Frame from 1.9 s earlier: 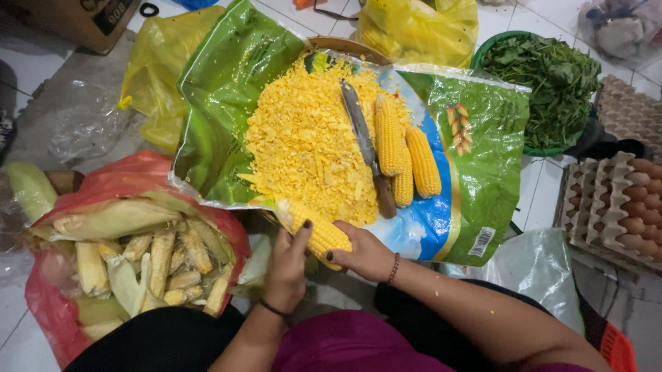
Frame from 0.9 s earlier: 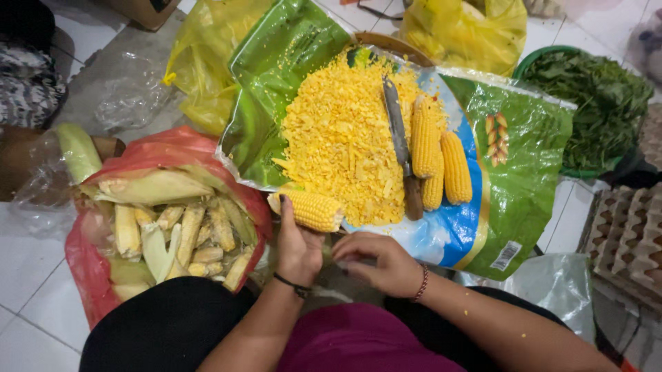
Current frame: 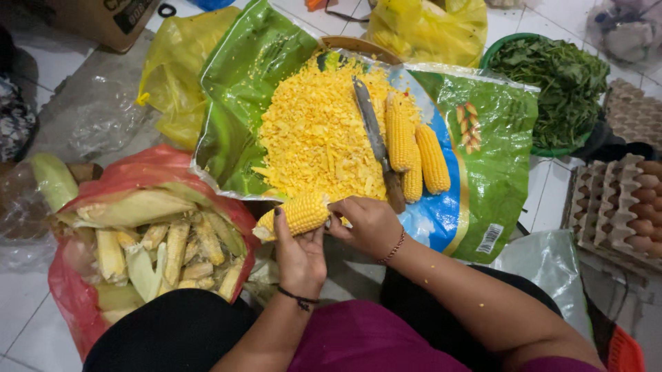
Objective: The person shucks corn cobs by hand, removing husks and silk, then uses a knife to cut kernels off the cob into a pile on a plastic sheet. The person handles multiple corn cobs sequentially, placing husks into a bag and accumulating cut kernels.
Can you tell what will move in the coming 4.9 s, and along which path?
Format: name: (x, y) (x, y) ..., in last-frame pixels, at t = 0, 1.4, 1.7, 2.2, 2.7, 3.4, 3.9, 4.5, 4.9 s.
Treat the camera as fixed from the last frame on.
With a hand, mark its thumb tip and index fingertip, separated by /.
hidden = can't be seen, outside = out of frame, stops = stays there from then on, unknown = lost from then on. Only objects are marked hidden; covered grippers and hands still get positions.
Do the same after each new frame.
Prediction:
husked yellow corn cob: (294, 217) (247, 208) (177, 187) (286, 184) (294, 194) (292, 198) (291, 196) (242, 185) (293, 206)
left hand: (276, 215)/(291, 201) (240, 194)/(243, 184) (158, 181)/(177, 169) (266, 179)/(273, 169) (285, 189)/(285, 174) (275, 190)/(292, 184) (274, 191)/(291, 182) (229, 177)/(240, 169) (291, 200)/(279, 181)
right hand: (331, 219)/(333, 209) (306, 228)/(305, 223) (248, 253)/(236, 245) (336, 214)/(338, 194) (335, 212)/(341, 195) (345, 197)/(342, 189) (338, 216)/(332, 218) (298, 270)/(281, 249) (308, 236)/(310, 185)

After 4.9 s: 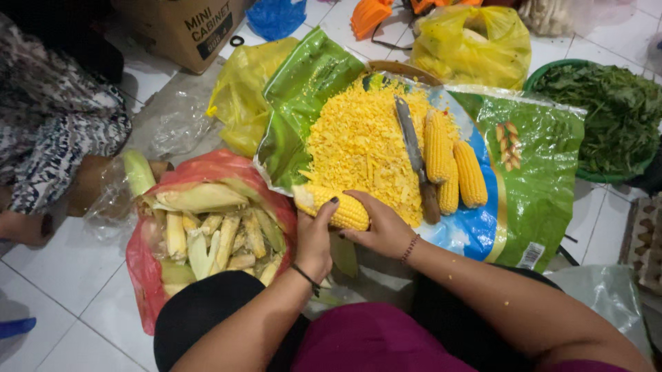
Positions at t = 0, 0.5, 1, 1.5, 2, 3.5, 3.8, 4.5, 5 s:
husked yellow corn cob: (332, 208) (340, 226) (364, 221) (351, 209) (344, 205) (329, 210) (349, 235) (332, 223) (322, 211)
left hand: (331, 202)/(321, 184) (301, 175)/(318, 192) (331, 255)/(338, 239) (360, 212)/(351, 191) (331, 186)/(330, 176) (315, 208)/(333, 204) (330, 230)/(334, 220) (320, 219)/(327, 207) (311, 193)/(323, 186)
right hand: (344, 237)/(349, 190) (362, 242)/(344, 236) (397, 229)/(368, 245) (357, 244)/(361, 204) (354, 232)/(363, 191) (368, 238)/(363, 206) (349, 258)/(346, 219) (337, 255)/(347, 199) (413, 201)/(415, 189)

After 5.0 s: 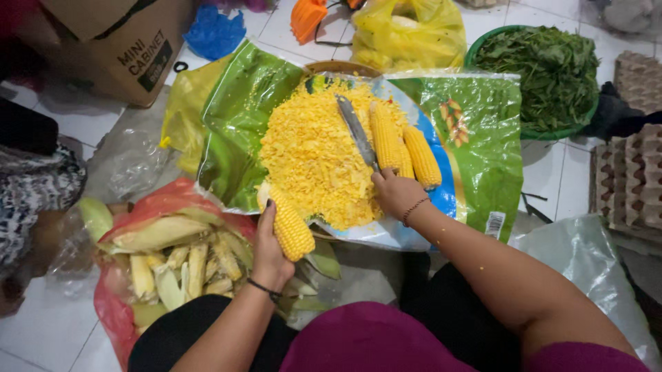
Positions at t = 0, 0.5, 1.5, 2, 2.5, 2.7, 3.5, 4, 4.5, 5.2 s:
husked yellow corn cob: (287, 221) (292, 202) (312, 160) (327, 170) (329, 172) (327, 171) (321, 170) (328, 172) (334, 173) (340, 177)
large knife with wooden handle: (365, 148) (366, 143) (311, 183) (319, 201) (328, 198) (329, 195) (339, 180) (328, 188) (327, 188) (333, 181)
left hand: (271, 206)/(283, 196) (276, 182)/(294, 174) (288, 148)/(311, 146) (303, 153)/(328, 153) (306, 156)/(331, 158) (304, 156)/(327, 157) (299, 158)/(320, 157) (308, 160)/(329, 160) (312, 157)/(333, 156) (319, 159)/(348, 162)
right hand: (379, 193)/(378, 180) (376, 177)/(380, 146) (354, 189)/(360, 178) (361, 194)/(366, 183) (367, 186)/(373, 178) (369, 183)/(374, 175) (383, 176)/(385, 166) (373, 182)/(374, 174) (372, 183)/(377, 176) (375, 177)/(378, 170)

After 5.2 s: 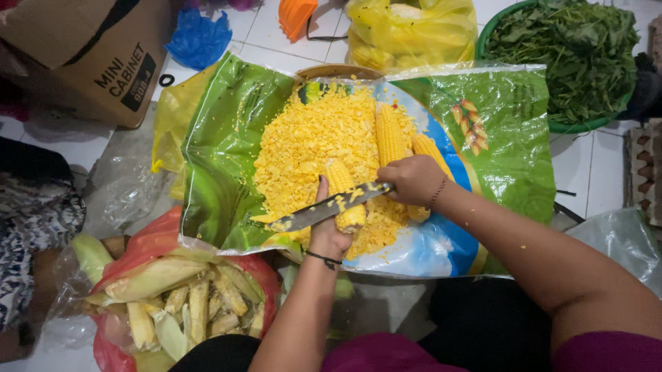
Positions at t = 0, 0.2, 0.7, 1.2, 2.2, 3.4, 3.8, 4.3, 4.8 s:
husked yellow corn cob: (344, 195) (342, 194) (343, 196) (341, 198) (343, 205) (321, 195) (327, 196) (328, 191) (327, 190)
large knife with wooden handle: (337, 204) (341, 199) (349, 190) (354, 183) (350, 177) (322, 247) (331, 240) (339, 219) (349, 205)
left hand: (320, 177)/(352, 178) (316, 178)/(343, 174) (318, 181)/(347, 182) (316, 182)/(348, 184) (324, 186)/(350, 187) (291, 182)/(329, 180) (298, 187)/(329, 181) stops
right hand: (384, 192)/(385, 184) (389, 190)/(390, 181) (394, 182)/(398, 174) (396, 176)/(397, 167) (392, 175)/(400, 165) (373, 212)/(376, 206) (383, 205)/(383, 201) (394, 198)/(397, 190) (396, 187)/(397, 180)

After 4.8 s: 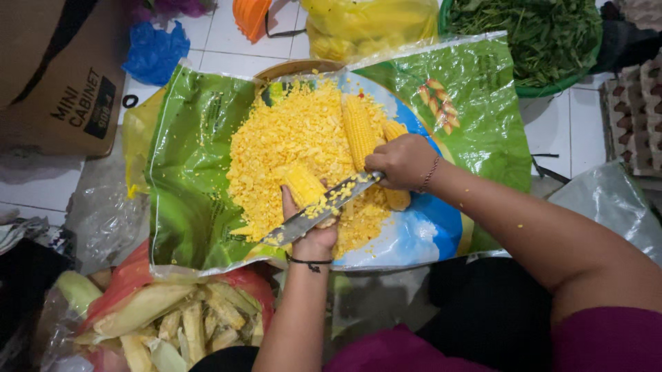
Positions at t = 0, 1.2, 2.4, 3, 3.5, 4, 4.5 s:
husked yellow corn cob: (307, 191) (295, 196) (297, 194) (284, 196) (282, 193) (283, 195) (277, 191)
large knife with wooden handle: (330, 204) (328, 153) (302, 230) (300, 155) (316, 188) (316, 192) (299, 174)
left hand: (281, 188)/(306, 176) (266, 188)/(288, 177) (275, 183)/(296, 178) (262, 188)/(278, 178) (262, 194)/(278, 176) (265, 195)/(285, 175) (257, 191)/(274, 173)
right hand: (375, 178)/(374, 171) (375, 150)/(386, 146) (344, 200)/(354, 188) (346, 167)/(354, 154) (345, 201)/(320, 185) (344, 215)/(328, 184) (338, 203)/(323, 175)

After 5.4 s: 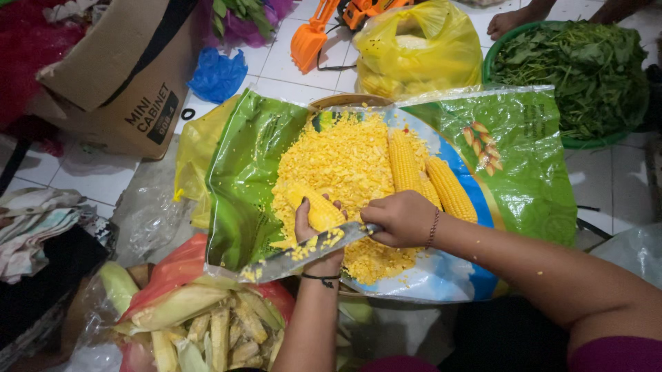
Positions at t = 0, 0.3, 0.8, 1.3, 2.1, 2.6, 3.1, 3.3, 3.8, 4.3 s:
husked yellow corn cob: (317, 210) (319, 206) (327, 207) (318, 209) (313, 215) (316, 217) (317, 215) (316, 216) (331, 213) (327, 216)
large knife with wooden handle: (316, 248) (320, 250) (336, 216) (344, 220) (389, 183) (385, 185) (383, 184) (375, 177) (354, 211) (354, 219)
left hand: (301, 200)/(317, 194) (289, 206)/(312, 191) (297, 207)/(320, 195) (292, 210)/(311, 194) (286, 213)/(305, 196) (289, 210)/(308, 191) (290, 209)/(309, 193) (291, 212)/(309, 196) (315, 203)/(334, 195) (314, 207)/(330, 202)
right hand: (371, 235)/(375, 223) (376, 235)/(379, 222) (385, 212)/(388, 202) (388, 213)/(395, 204) (422, 198)/(428, 187) (420, 197)/(426, 188) (417, 197)/(428, 188) (415, 193)/(426, 184) (374, 235)/(377, 223) (531, 166)/(535, 149)

